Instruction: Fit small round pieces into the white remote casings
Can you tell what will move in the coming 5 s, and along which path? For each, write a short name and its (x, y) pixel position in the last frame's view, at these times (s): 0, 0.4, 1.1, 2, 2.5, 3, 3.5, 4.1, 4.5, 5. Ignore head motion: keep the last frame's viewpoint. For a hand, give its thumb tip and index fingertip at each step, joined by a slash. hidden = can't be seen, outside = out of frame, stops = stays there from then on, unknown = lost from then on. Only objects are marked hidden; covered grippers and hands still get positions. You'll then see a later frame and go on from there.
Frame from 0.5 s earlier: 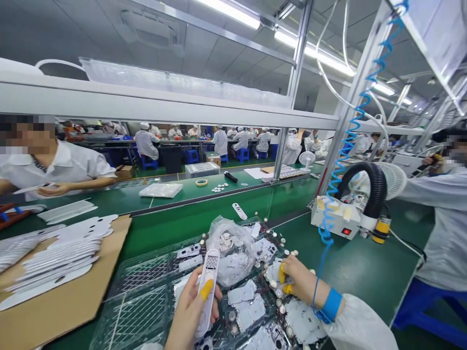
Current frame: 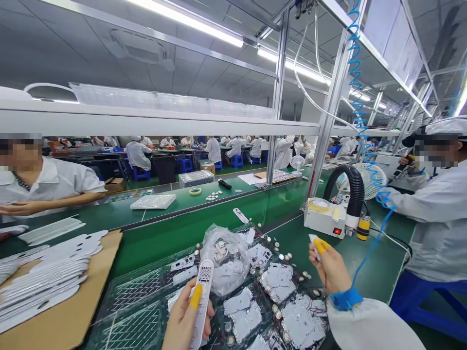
white remote casing: (201, 299) (201, 304) (193, 305) (196, 295) (201, 293) (170, 270) (162, 257) (176, 256) stops
white remote casing: outside outside outside outside outside outside outside outside outside (168, 299)
white circuit board with wires: (316, 246) (342, 273) (179, 284) (182, 288) (187, 286) (163, 262) (161, 251) (148, 265) stops
small round white button: hidden hidden hidden hidden hidden hidden hidden hidden (228, 261) (209, 268)
left hand: (205, 289)/(201, 278) (205, 292)/(203, 285) (189, 293)/(190, 301) (193, 292)/(194, 297) (198, 293)/(198, 297) (171, 265)/(171, 271) (150, 258)/(144, 255) outside outside (188, 277)/(190, 280)
right hand: (314, 247)/(316, 245) (338, 261)/(343, 261) (197, 268)/(201, 258) (198, 274)/(201, 266) (204, 269)/(206, 278) (234, 269)/(231, 266) (230, 275)/(230, 268) (233, 277)/(228, 274) (230, 261)/(227, 257) (210, 269)/(211, 260)

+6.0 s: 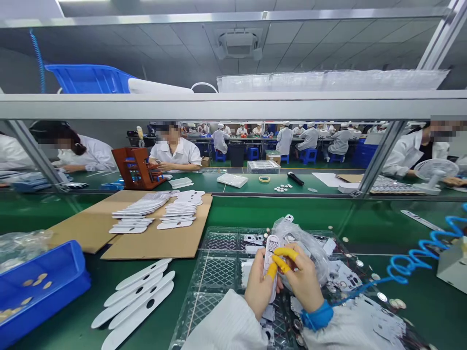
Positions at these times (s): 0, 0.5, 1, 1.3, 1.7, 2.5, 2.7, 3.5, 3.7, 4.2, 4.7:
white circuit board with wires: hidden hidden hidden hidden (371, 309) outside (445, 291) (279, 253) stops
left hand: (279, 263)/(277, 257) (277, 271)/(278, 259) (279, 267)/(278, 262) (276, 263)/(277, 262) (283, 265)/(281, 268) (281, 262)/(279, 260) (283, 262)/(278, 253) (269, 255)/(276, 265) (270, 257)/(277, 266) (270, 257)/(277, 266) (277, 261)/(279, 265)
right hand: (279, 261)/(277, 257) (278, 262)/(276, 266) (301, 248)/(298, 244) (382, 281)/(366, 264) (384, 327)/(372, 312) outside (451, 286)/(445, 277) (284, 254)/(286, 243) (285, 254)/(288, 244) (287, 254)/(290, 244) (286, 254)/(291, 241)

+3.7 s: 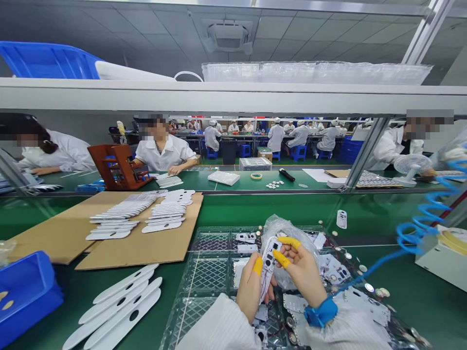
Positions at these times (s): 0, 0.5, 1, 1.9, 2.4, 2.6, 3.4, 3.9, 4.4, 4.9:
white remote casing: (266, 267) (268, 267) (270, 265) (281, 271) (236, 232) (234, 214) (324, 214) stops
white remote casing: (123, 312) (123, 312) (123, 312) (123, 312) (123, 312) (123, 312) (134, 307) (159, 316) (268, 276) (267, 260)
white circuit board with wires: (271, 255) (272, 257) (273, 256) (285, 265) (239, 226) (237, 210) (278, 212) stops
small round white button: hidden hidden hidden hidden hidden hidden (289, 246) (289, 244) (277, 251) (269, 258)
left hand: (262, 258)/(269, 267) (262, 257)/(269, 267) (269, 261)/(271, 266) (280, 268)/(279, 275) (234, 232)/(235, 237) (230, 219)/(232, 221) (144, 310)/(148, 305) (160, 313)/(159, 319) (264, 254)/(264, 256) (274, 270)/(271, 259)
right hand: (277, 254)/(280, 243) (279, 254)/(282, 243) (278, 253)/(283, 239) (292, 249)/(280, 255) (290, 259)/(285, 256) (288, 255)/(282, 246) (290, 250)/(289, 242) (289, 250)/(291, 239) (282, 256)/(276, 250) (274, 263)/(274, 249)

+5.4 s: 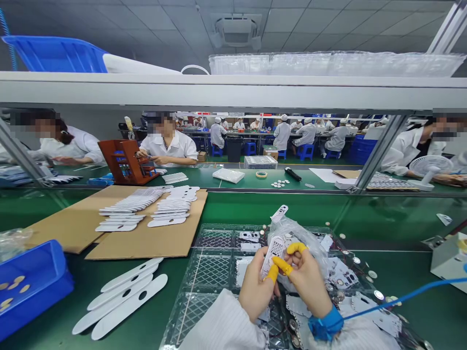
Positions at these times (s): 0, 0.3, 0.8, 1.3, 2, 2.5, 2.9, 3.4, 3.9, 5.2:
white remote casing: (271, 262) (272, 263) (270, 269) (273, 277) (276, 278) (274, 270) (261, 261) (265, 264) (274, 263) (288, 265)
white circuit board with wires: hidden hidden hidden (392, 310) outside outside (282, 249) (276, 249) (279, 251) (293, 259)
left hand: (275, 277)/(278, 255) (284, 269)/(279, 253) (283, 265)/(280, 257) (282, 264)/(281, 258) (282, 265)/(281, 263) (280, 265)/(276, 260) (263, 253)/(269, 256) (258, 251)/(271, 259) (267, 253)/(276, 264) (287, 270)/(289, 267)
right hand: (277, 261)/(286, 253) (276, 264)/(277, 260) (274, 263)/(275, 264) (385, 307)/(378, 299) outside (463, 295)/(453, 288) (282, 245)/(284, 236) (281, 249)/(285, 238) (280, 250)/(283, 239) (288, 250)/(277, 256)

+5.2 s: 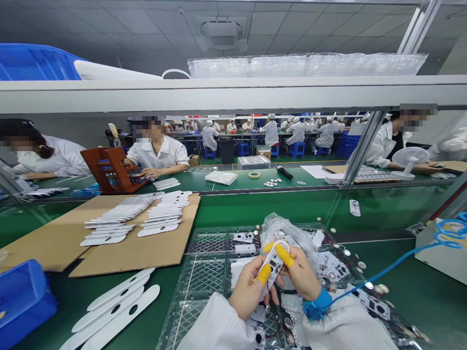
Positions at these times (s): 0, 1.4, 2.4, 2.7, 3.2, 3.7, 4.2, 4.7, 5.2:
white remote casing: (271, 267) (351, 212) stops
white remote casing: (123, 319) (123, 319) (144, 308) (233, 280) (266, 259) (263, 262) (261, 261) (265, 268) (271, 271)
white circuit board with wires: (274, 262) (348, 210) stops
small round white button: hidden hidden (286, 254) (285, 255) (272, 248) (268, 257) hidden hidden hidden
right hand: (278, 250)/(268, 256) (281, 255)/(276, 248) (290, 256)/(283, 251) (289, 257)/(284, 249) (275, 252)/(272, 245) (270, 258)/(271, 254) (273, 251)/(275, 248) (280, 272)/(266, 266) (286, 269)/(279, 262)

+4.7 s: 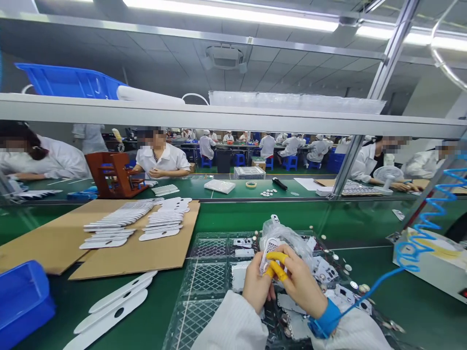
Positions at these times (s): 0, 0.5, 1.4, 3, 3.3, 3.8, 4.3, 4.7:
white remote casing: (268, 262) (273, 266) (270, 266) (274, 268) (269, 267) (269, 265) (273, 264) (256, 246)
white circuit board with wires: hidden hidden hidden (420, 284) (279, 249) (273, 254) (275, 258) (259, 241)
left hand: (277, 267)/(275, 261) (282, 277)/(280, 264) (280, 270)/(278, 262) (276, 259)/(278, 271) (261, 252)/(273, 266) (261, 250)/(274, 265) (276, 258)/(277, 266) (257, 250)/(256, 258)
right hand: (279, 269)/(267, 263) (285, 268)/(278, 262) (348, 305)/(338, 288) (422, 270)/(407, 275) (282, 245)/(284, 239) (275, 252)/(280, 246) (280, 251)/(277, 248) (292, 244)/(284, 244)

